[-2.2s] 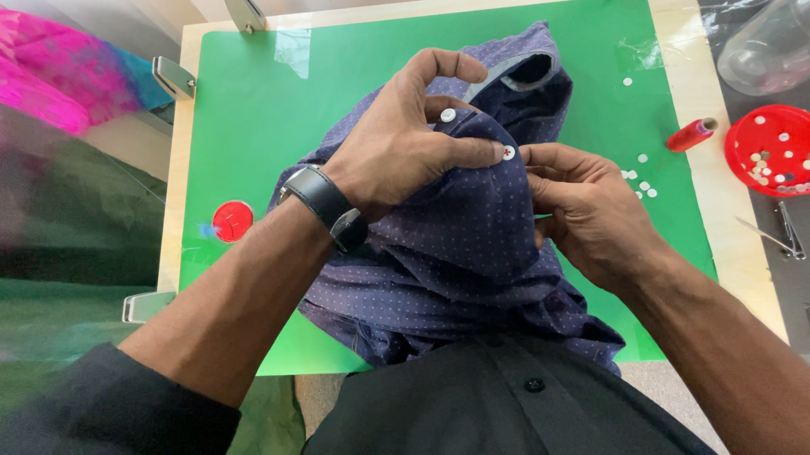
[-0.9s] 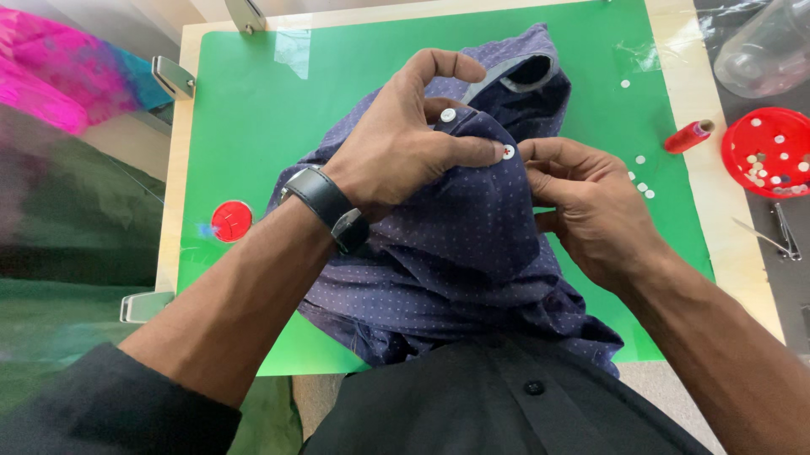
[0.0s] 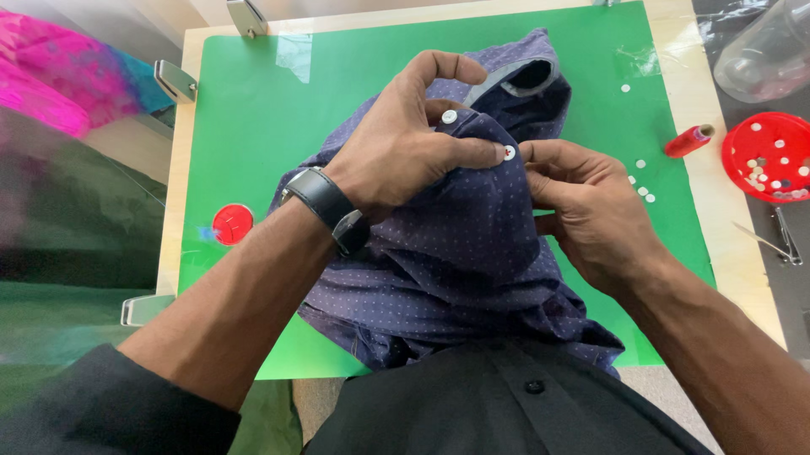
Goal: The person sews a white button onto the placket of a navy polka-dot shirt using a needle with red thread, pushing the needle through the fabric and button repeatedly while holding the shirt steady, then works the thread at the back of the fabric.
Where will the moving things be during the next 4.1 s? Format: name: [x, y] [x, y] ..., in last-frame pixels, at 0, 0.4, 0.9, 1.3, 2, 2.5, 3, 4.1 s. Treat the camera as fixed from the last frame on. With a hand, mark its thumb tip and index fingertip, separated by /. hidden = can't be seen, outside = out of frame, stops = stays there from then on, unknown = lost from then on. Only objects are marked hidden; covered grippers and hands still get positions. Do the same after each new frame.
needle with red thread: hidden hidden hidden hidden hidden [540, 153] [535, 143] [598, 97]
white button with red stitches: [509, 153] [510, 156] [511, 156] [515, 156] [522, 142] [516, 151] [511, 154] [490, 149]
left hand: [496, 161]/[476, 73] [497, 164]/[475, 82] [498, 154]/[482, 85] [488, 148]/[452, 154] [506, 148]/[508, 143] [504, 140]/[489, 157] [501, 142]/[484, 153] [488, 157]/[471, 113]
right hand: [517, 171]/[498, 168] [516, 170]/[497, 167] [518, 166]/[501, 165] [520, 175]/[496, 168] [523, 163]/[499, 152] [523, 165]/[514, 147] [544, 160]/[538, 138] [612, 95]/[587, 111]

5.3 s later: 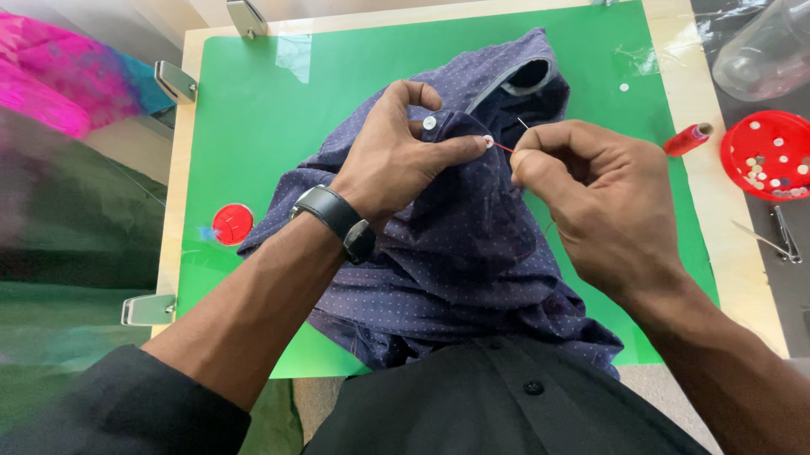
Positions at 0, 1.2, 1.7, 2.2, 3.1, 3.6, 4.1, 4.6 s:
needle with red thread: [524, 125] [569, 123] [558, 144] [560, 137] [501, 154] [502, 152] [498, 162] [500, 168]
white button with red stitches: [487, 142] [494, 141] [491, 139] [485, 138] [497, 140] [501, 141] [499, 152] [504, 163]
left hand: [480, 146]/[441, 104] [492, 146]/[442, 109] [487, 147]/[449, 106] [483, 146]/[439, 101] [496, 146]/[450, 82] [497, 145]/[458, 87] [495, 156]/[460, 94] [490, 166]/[453, 96]
right hand: [523, 160]/[514, 173] [618, 103]/[576, 105] [569, 139]/[574, 112] [549, 154]/[539, 149] [511, 164]/[514, 177] [518, 154]/[516, 171] [543, 153]/[529, 157] [513, 142]/[490, 163]

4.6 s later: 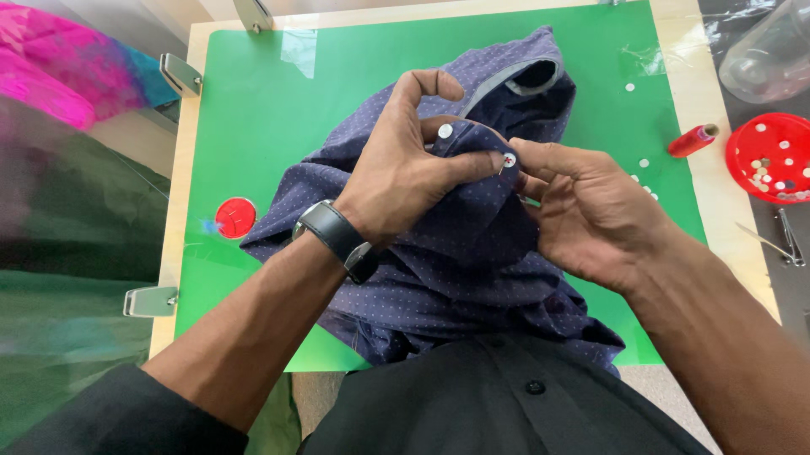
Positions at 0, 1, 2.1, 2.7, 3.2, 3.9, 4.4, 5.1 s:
needle with red thread: [505, 166] [571, 135] [527, 168] [526, 177] hidden hidden hidden hidden
white button with red stitches: [509, 161] [500, 152] [506, 148] [506, 148] [512, 159] [517, 162] [508, 153] [499, 145]
left hand: [495, 164]/[458, 92] [484, 154]/[477, 169] [496, 142]/[501, 146] [494, 143]/[499, 142] [504, 153]/[508, 153] [509, 156]/[501, 153] [496, 147]/[499, 147] [483, 146]/[492, 144]
right hand: [519, 139]/[495, 161] [576, 111]/[568, 132] [532, 166]/[494, 160] [522, 188]/[500, 193] [535, 182]/[530, 173] [525, 182]/[494, 174] [528, 170]/[493, 172] [520, 141]/[518, 168]

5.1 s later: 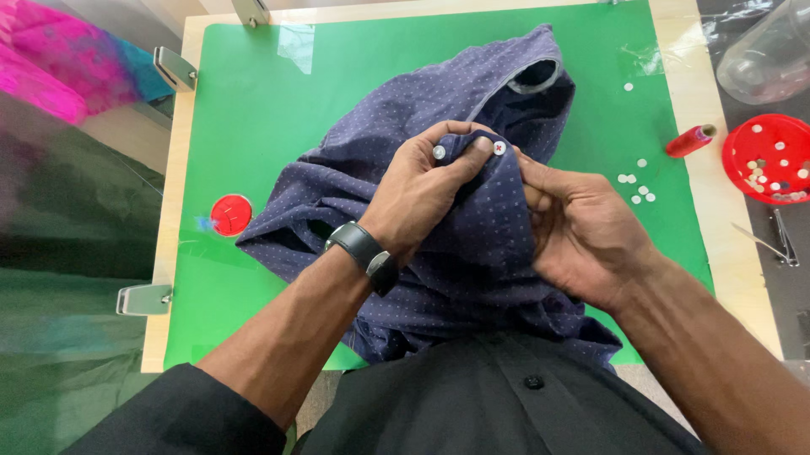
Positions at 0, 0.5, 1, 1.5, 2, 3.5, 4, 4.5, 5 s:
navy polka-dot shirt: [452, 222] [422, 182] [413, 184] [401, 188] [407, 182] [415, 175] [421, 172] [445, 212] [451, 214]
needle with red thread: hidden hidden hidden hidden [497, 175] [478, 180] [502, 170] [476, 184] [472, 189]
white button with red stitches: [499, 148] [513, 154] [517, 170] [500, 156] hidden hidden hidden hidden hidden
left hand: [483, 149]/[492, 147] [518, 179]/[495, 168] [540, 195]/[504, 149] [547, 194]/[495, 161] [474, 160]/[489, 172] [461, 174]/[470, 179] [456, 179]/[461, 188] [449, 167]/[441, 186] [442, 175]/[446, 186]
right hand: [520, 145]/[519, 171] [539, 163]/[502, 158] [534, 172]/[499, 186] [531, 171]/[503, 167] [511, 172]/[488, 172] [495, 179]/[485, 170] [520, 165]/[503, 175] [486, 190]/[483, 186] [482, 195]/[476, 192]

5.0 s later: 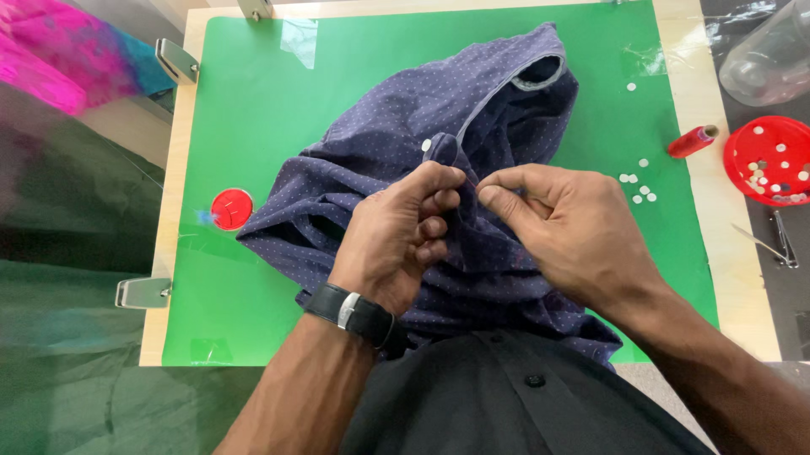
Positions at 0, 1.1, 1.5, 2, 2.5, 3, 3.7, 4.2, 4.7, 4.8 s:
navy polka-dot shirt: [456, 212] [453, 213] [453, 213] [439, 205] [430, 193] stops
needle with red thread: [477, 187] [479, 180] [485, 179] [453, 199] [482, 166] [511, 179] [483, 172] stops
left hand: [448, 173]/[451, 184] [446, 166]/[438, 164] [447, 165]/[459, 201] [415, 184]/[429, 200] [471, 164]/[470, 180] [503, 180]/[487, 191] [477, 190]/[465, 167] [475, 189]/[463, 162] [478, 186]/[460, 166] [473, 183]/[466, 186]
right hand: [487, 194]/[481, 191] [494, 182]/[487, 179] [497, 175]/[490, 169] [469, 202]/[461, 195] [492, 172]/[485, 164] [516, 169]/[515, 191] [490, 163]/[483, 173] [496, 164]/[493, 169] [489, 164]/[487, 170] [488, 165]/[486, 170]

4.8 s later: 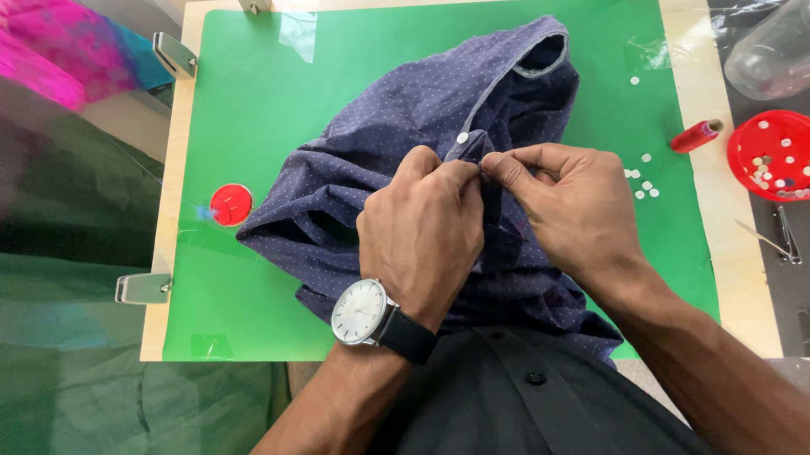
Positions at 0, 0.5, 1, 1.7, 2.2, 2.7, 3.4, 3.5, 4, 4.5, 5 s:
navy polka-dot shirt: [430, 192] [432, 188] [430, 188] [449, 208] [451, 207] [448, 205] [430, 191] [431, 190] [429, 191] [437, 193] [439, 191]
needle with red thread: [482, 169] [479, 167] [478, 174] [477, 183] [469, 185] [466, 181] [483, 172] [488, 168] [485, 157] [479, 178] [490, 178]
left hand: [475, 177]/[467, 180] [481, 176]/[474, 183] [466, 163]/[471, 168] [438, 164]/[436, 178] [439, 157]/[452, 201] [457, 164]/[451, 165] [482, 188]/[474, 187] [481, 196]/[484, 179] [483, 183]/[482, 166] [463, 178]/[460, 134] [471, 179]/[466, 140]
right hand: [490, 159]/[488, 165] [486, 159]/[485, 160] [485, 165]/[484, 166] [488, 191]/[484, 184] [481, 187]/[476, 182] [476, 185]/[468, 184] [496, 172]/[482, 186] [497, 169]/[480, 187] [500, 166]/[484, 176] [491, 176]/[475, 178] [508, 182]/[495, 191]

